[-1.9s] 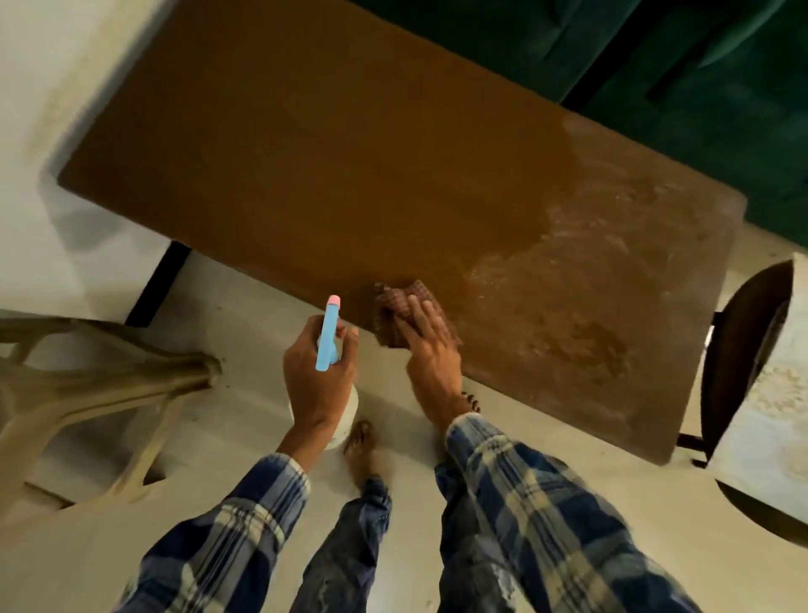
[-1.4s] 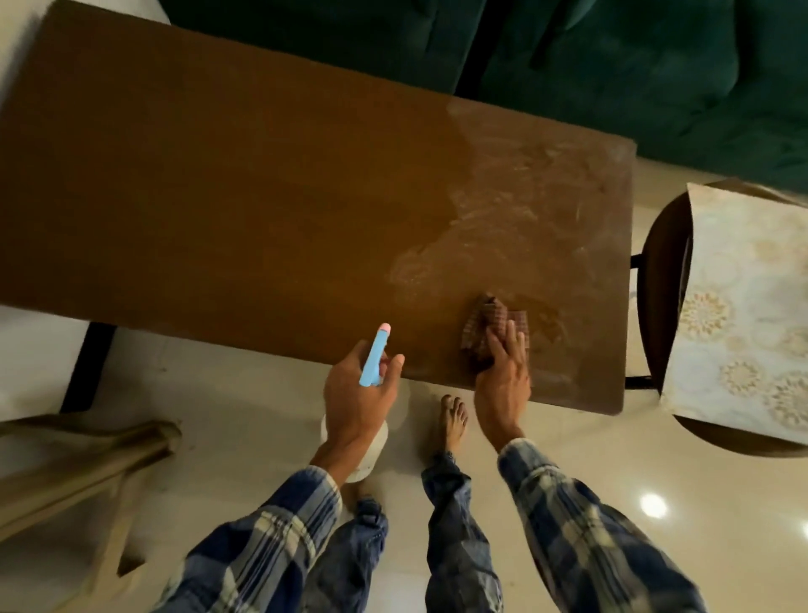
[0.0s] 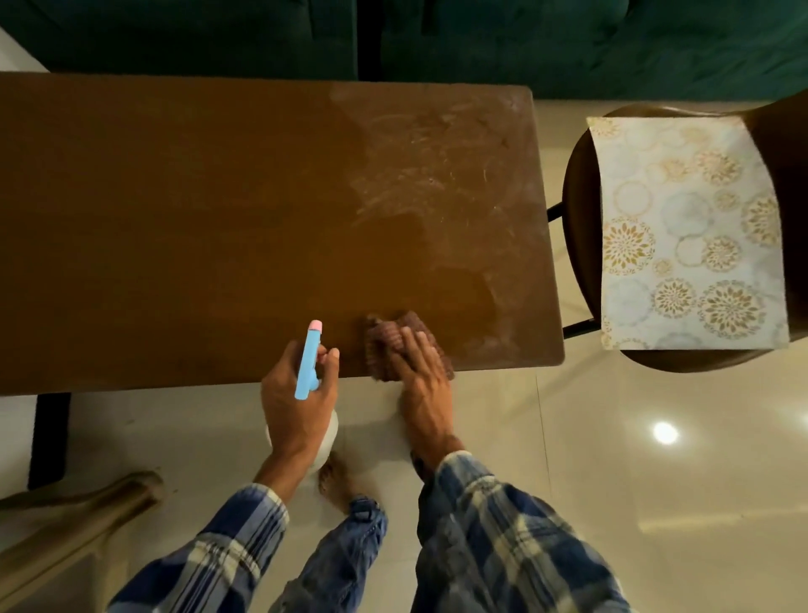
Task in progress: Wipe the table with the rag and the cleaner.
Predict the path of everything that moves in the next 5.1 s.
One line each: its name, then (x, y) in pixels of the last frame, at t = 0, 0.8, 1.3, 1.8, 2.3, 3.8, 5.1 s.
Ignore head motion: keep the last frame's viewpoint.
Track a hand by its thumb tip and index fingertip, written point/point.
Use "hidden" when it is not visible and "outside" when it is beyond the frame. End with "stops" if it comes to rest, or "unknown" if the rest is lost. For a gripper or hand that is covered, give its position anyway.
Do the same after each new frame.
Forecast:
white spray bottle with blue trigger head: (304, 389) (394, 339) (386, 254) (360, 211) (330, 162) (415, 123) (438, 193)
red checkered rag: (403, 346) (514, 270) (484, 250) (435, 163) (355, 141) (502, 128) (514, 228)
left hand: (334, 351)/(324, 352) (428, 309)/(417, 307) (418, 220)/(403, 226) (388, 181)/(377, 173) (354, 123)/(339, 125) (446, 93)/(436, 91) (467, 158)/(453, 161)
right hand: (415, 383)/(397, 341) (510, 303)/(515, 267) (485, 282)/(481, 245) (436, 197)/(427, 155) (364, 169)/(342, 140) (520, 156)/(500, 125) (534, 250)/(507, 235)

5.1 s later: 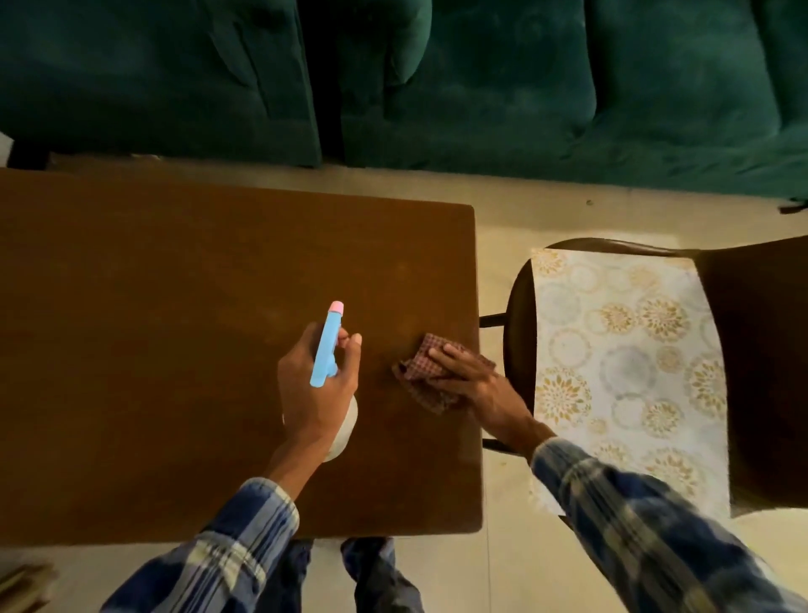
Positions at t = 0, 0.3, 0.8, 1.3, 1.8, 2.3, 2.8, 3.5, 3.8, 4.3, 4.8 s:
white spray bottle with blue trigger head: (319, 377) (297, 390) (196, 416) (4, 437) outside outside outside outside outside outside outside
red checkered rag: (437, 372) (447, 408) (312, 374) (193, 329) (40, 331) outside outside outside outside outside outside
left hand: (359, 336)/(345, 334) (334, 343)/(321, 340) (238, 367)/(224, 362) (49, 376)/(32, 377) outside outside outside outside outside outside outside
right hand: (457, 398)/(427, 381) (470, 439)/(438, 406) (322, 404)/(286, 379) (218, 359)/(175, 331) (78, 356)/(23, 331) (7, 250)/outside outside outside outside outside outside

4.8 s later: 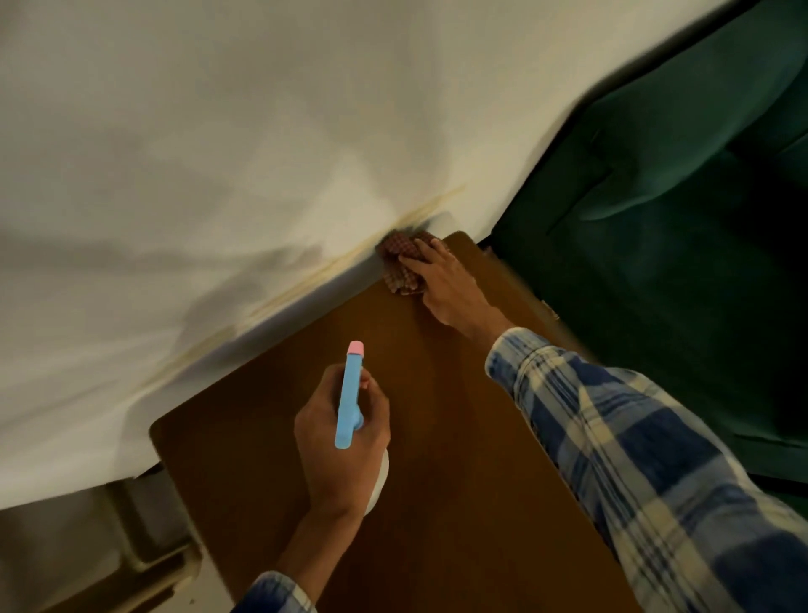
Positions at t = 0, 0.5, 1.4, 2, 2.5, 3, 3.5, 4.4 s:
white spray bottle with blue trigger head: (345, 434) (390, 486) outside outside outside outside (454, 586) outside
red checkered rag: (409, 262) (534, 329) (233, 456) (215, 543) (332, 500) (587, 439) (524, 371) (281, 480)
left hand: (378, 384)/(372, 382) (426, 432)/(422, 432) outside outside outside (458, 603)/outside (494, 524)/(491, 537) outside
right hand: (423, 282)/(404, 248) (539, 366)/(534, 323) (259, 476)/(211, 455) (237, 589)/(188, 579) (366, 527)/(317, 498) (592, 487)/(588, 435) (516, 403)/(505, 357) (280, 526)/(255, 485)

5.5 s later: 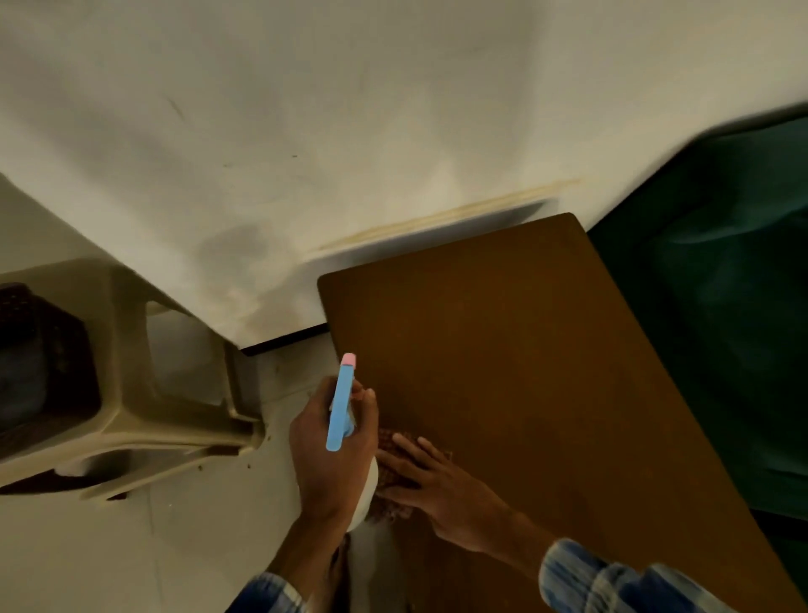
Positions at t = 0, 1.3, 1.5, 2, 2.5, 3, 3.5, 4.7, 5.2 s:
white spray bottle with blue trigger head: (336, 439) (498, 505) (440, 551) outside outside outside outside outside outside
red checkered rag: (405, 470) (539, 436) (490, 430) (478, 546) (387, 501) (527, 490) (744, 518) (727, 481) (573, 530)
left hand: (372, 391)/(365, 393) (534, 466)/(527, 463) (473, 499)/(470, 505) outside outside outside outside/(697, 607) (659, 595)/(642, 577) outside
right hand: (422, 504)/(372, 482) (540, 476)/(529, 427) (498, 464)/(475, 423) (516, 595)/(474, 547) (416, 528)/(374, 505) (561, 523)/(522, 489) (744, 565)/(738, 510) (736, 530)/(728, 475) (579, 580)/(559, 521)

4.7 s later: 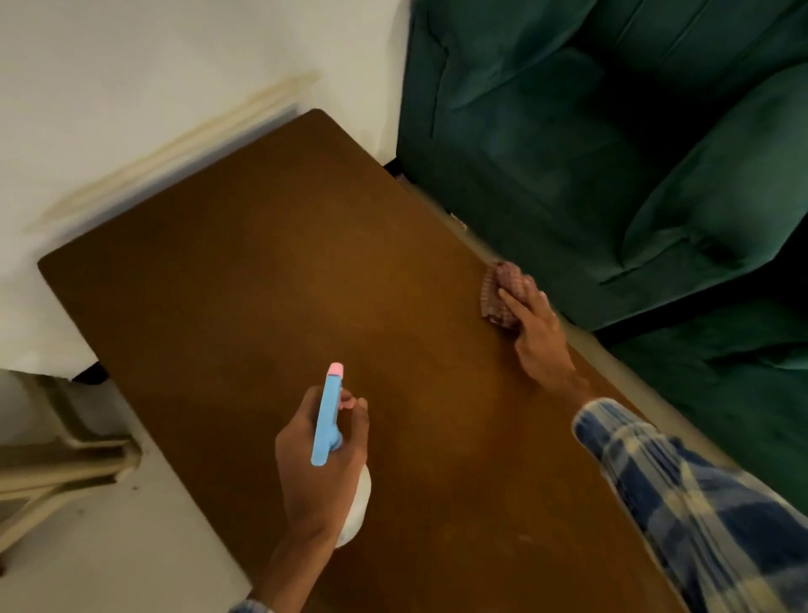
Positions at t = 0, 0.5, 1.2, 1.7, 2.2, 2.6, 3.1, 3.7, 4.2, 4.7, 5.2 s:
white spray bottle with blue trigger head: (321, 452) (207, 586) outside outside (449, 539) (509, 534) (467, 553) outside outside outside outside
red checkered rag: (508, 296) (363, 394) (276, 524) (553, 483) (464, 415) (647, 424) (557, 442) (410, 536) outside outside (311, 469)
left hand: (367, 403)/(355, 396) (266, 507)/(240, 514) outside (437, 570)/(422, 558) (499, 499)/(485, 488) (561, 501)/(547, 488) (524, 527)/(510, 507) outside outside outside outside/(198, 602)
right hand: (526, 335)/(505, 290) (383, 435)/(347, 390) (325, 548)/(262, 533) (564, 549)/(549, 481) (490, 454)/(455, 413) (637, 472)/(648, 416) (548, 485)/(543, 430) (398, 590)/(401, 521) outside outside (294, 514)/(293, 457)

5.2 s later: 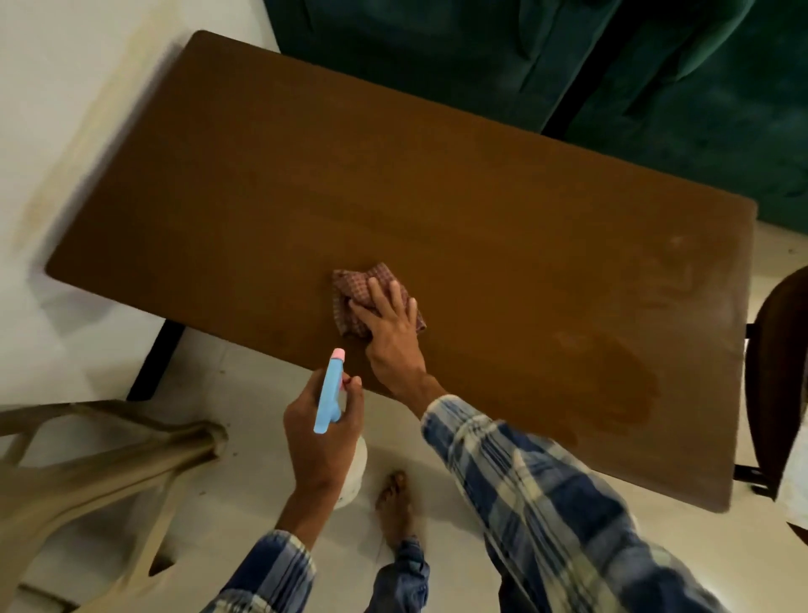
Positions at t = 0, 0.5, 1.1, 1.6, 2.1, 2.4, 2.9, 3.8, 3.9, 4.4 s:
white spray bottle with blue trigger head: (323, 422) (435, 417) (552, 382) (619, 374) (537, 435) (565, 472) (615, 452) (642, 308) (648, 303) (576, 232)
red checkered rag: (371, 300) (548, 396) (569, 347) (719, 374) (566, 427) (687, 472) (698, 465) (696, 276) (718, 281) (569, 196)
left hand: (361, 382)/(346, 380) (474, 385)/(467, 381) (594, 361)/(577, 345) (661, 356)/(651, 349) (586, 422)/(574, 402) (614, 464)/(602, 455) (669, 448)/(646, 434) (677, 289)/(670, 280) (683, 284)/(674, 274) (612, 216)/(604, 205)
right hand: (377, 336)/(353, 299) (561, 450)/(549, 388) (562, 386)/(551, 344) (707, 423)/(718, 369) (557, 482)/(558, 418) (682, 534)/(690, 468) (675, 528)/(697, 464) (687, 317)/(692, 267) (700, 322)/(714, 272) (570, 226)/(553, 194)

